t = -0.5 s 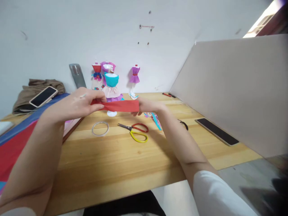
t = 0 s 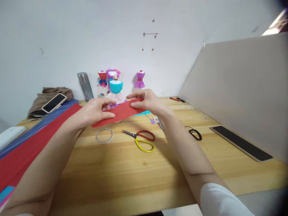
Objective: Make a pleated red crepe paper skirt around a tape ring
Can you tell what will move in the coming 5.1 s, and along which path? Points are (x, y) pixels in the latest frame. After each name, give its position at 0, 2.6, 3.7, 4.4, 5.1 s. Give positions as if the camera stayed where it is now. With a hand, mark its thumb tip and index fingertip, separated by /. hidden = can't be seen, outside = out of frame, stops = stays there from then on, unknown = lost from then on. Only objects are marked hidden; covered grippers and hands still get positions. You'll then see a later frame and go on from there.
red crepe paper strip: (120, 112) (118, 117) (120, 113) (124, 122) (132, 123)
left hand: (115, 114)/(116, 106) (112, 122)/(104, 122) (107, 112)/(104, 111) (112, 113)/(110, 114) (101, 121)/(103, 120)
right hand: (130, 106)/(126, 100) (138, 83)/(135, 81) (128, 113)/(129, 115) (116, 118)/(119, 119) (125, 121)/(128, 121)

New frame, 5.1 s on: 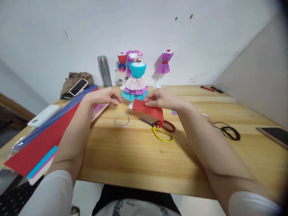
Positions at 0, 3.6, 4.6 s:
red crepe paper strip: (151, 110) (141, 134) (141, 134)
white tape ring: (122, 119) (123, 124) (139, 113)
left hand: (119, 106)/(121, 105) (125, 122)/(125, 121) unknown

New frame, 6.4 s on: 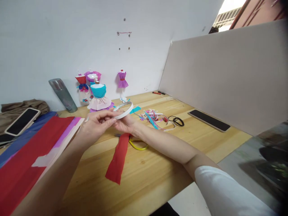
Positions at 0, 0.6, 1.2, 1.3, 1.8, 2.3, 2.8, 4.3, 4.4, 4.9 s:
red crepe paper strip: (119, 156) (119, 156) (119, 156) (119, 156) (119, 156) (119, 156) (119, 156) (119, 156) (119, 156) (130, 141)
white tape ring: (123, 110) (120, 112) (122, 107) (126, 101) (126, 107) (128, 110) (121, 119) (124, 128) (121, 128) (117, 136)
left hand: (117, 119)/(119, 117) (113, 122)/(110, 125) (107, 109)/(107, 101) (105, 108)/(105, 104) (93, 105)/(95, 105) (117, 114)/(119, 108) (113, 122)/(114, 125) (119, 132)/(115, 138) (118, 132)/(115, 138) (113, 140)/(112, 146)
right hand: (109, 113)/(109, 113) (136, 104)/(123, 102) (140, 113)/(133, 113) (142, 109)/(133, 108) (143, 110)/(140, 112) (135, 117)/(135, 122) (139, 114)/(126, 119) (128, 122)/(133, 125) (127, 125)/(134, 128) (136, 119)/(133, 116)

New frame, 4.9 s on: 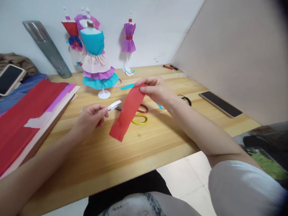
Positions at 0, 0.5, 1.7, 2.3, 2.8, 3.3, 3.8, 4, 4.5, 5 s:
red crepe paper strip: (128, 111) (143, 114) (145, 111) (140, 113) (139, 115) (139, 118) (140, 115) (139, 115) (131, 116) (130, 114)
white tape ring: (113, 106) (114, 105) (115, 103) (113, 100) (110, 98) (112, 102) (112, 98) stops
left hand: (109, 110)/(107, 116) (114, 105)/(114, 106) (115, 108)/(115, 108) (113, 109)/(110, 112) (113, 105)/(110, 108) (111, 108)/(106, 113) (112, 103)/(111, 110) (114, 105)/(113, 108) (115, 109)/(116, 105) (117, 110)/(119, 108)
right hand: (138, 90)/(135, 86) (129, 107)/(113, 95) (130, 104)/(120, 95) (128, 104)/(124, 104) (124, 105)/(124, 104) (127, 109)/(132, 111) (127, 107)/(127, 109) (127, 106)/(129, 109) (117, 108)/(127, 107) (118, 106)/(125, 107)

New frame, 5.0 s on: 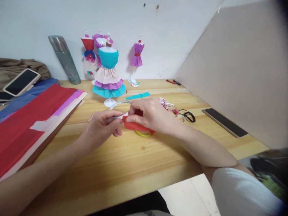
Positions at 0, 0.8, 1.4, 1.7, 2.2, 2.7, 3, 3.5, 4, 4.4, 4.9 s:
red crepe paper strip: (137, 126) (133, 126) (130, 122) (128, 122) (129, 122) (128, 123) (129, 123) (128, 126) stops
white tape ring: (120, 110) (120, 111) (117, 109) (120, 111) (119, 111) (119, 111) (119, 112) (119, 112) (115, 110) (115, 110) (114, 108)
left hand: (126, 120)/(127, 119) (126, 121)/(124, 123) (122, 116)/(119, 120) (120, 116)/(119, 120) (123, 117)/(121, 120) (122, 118)/(120, 122) (124, 118)/(121, 121) (122, 120)/(119, 124) (119, 118)/(117, 122) stops
right hand: (126, 117)/(132, 118) (123, 117)/(131, 118) (127, 114)/(131, 117) (130, 113)/(132, 117) (128, 114)/(129, 117) (127, 113)/(129, 119) (128, 114)/(130, 119) (128, 117)/(128, 122) (125, 116)/(128, 120) (123, 118)/(124, 123) (122, 118)/(125, 122)

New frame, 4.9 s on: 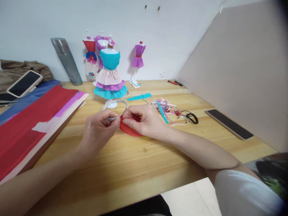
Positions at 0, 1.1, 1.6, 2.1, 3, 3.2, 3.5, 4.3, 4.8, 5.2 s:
red crepe paper strip: (129, 130) (129, 123) (128, 123) (127, 121) (129, 123) (133, 122) (137, 116) (132, 119) (133, 118) (133, 126)
white tape ring: (115, 109) (116, 108) (115, 108) (116, 108) (117, 108) (118, 108) (118, 100) (119, 101) (120, 102) (119, 108)
left hand: (120, 119)/(119, 124) (119, 117)/(118, 122) (119, 117)/(117, 121) (120, 118)/(118, 123) (120, 117)/(122, 115) (118, 116)/(117, 99) (120, 114)/(121, 124) (124, 120)/(120, 117) (115, 114)/(115, 122) (121, 117)/(123, 111)
right hand: (124, 120)/(126, 124) (126, 114)/(131, 114) (126, 116)/(130, 118) (124, 117)/(128, 120) (126, 117)/(123, 121) (125, 114)/(123, 117) (127, 107)/(127, 107) (127, 108)/(126, 108) (127, 107)/(126, 109) (126, 114)/(123, 117)

